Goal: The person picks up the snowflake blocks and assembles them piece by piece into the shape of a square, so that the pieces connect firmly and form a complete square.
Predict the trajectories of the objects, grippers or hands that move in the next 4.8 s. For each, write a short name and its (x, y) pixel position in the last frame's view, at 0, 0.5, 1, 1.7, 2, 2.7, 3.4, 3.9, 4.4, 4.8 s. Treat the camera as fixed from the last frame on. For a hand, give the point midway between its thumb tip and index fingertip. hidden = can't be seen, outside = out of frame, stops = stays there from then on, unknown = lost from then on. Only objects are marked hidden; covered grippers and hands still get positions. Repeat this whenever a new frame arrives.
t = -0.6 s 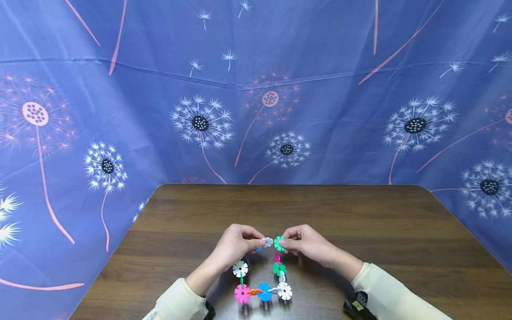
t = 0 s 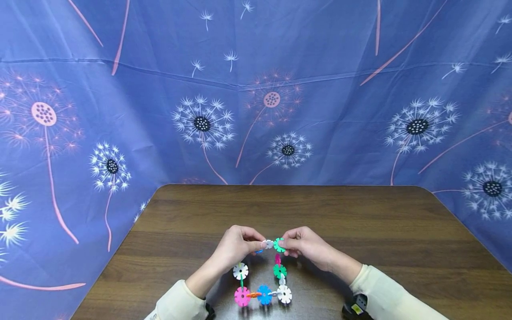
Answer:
green snowflake block: (280, 244) (279, 245) (279, 245) (276, 239) (272, 228) (270, 233) (271, 234) (272, 236) (272, 245) (271, 250)
multicolored square frame of snowflake blocks: (261, 272) (262, 272) (262, 273) (263, 269) (266, 263) (271, 267) (273, 268) (275, 269) (286, 275) (287, 277)
left hand: (272, 247) (274, 247) (276, 248) (272, 244) (270, 237) (270, 238) (271, 240) (273, 241) (273, 246) (274, 250)

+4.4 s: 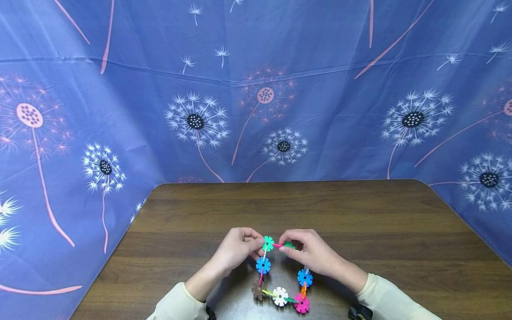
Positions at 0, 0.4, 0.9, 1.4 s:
green snowflake block: (268, 244) (267, 248) (268, 247) (256, 231)
multicolored square frame of snowflake blocks: (283, 273) (284, 276) (285, 274) (276, 252)
left hand: (270, 244) (271, 249) (270, 248) (258, 235)
right hand: (285, 251) (284, 256) (284, 249) (305, 244)

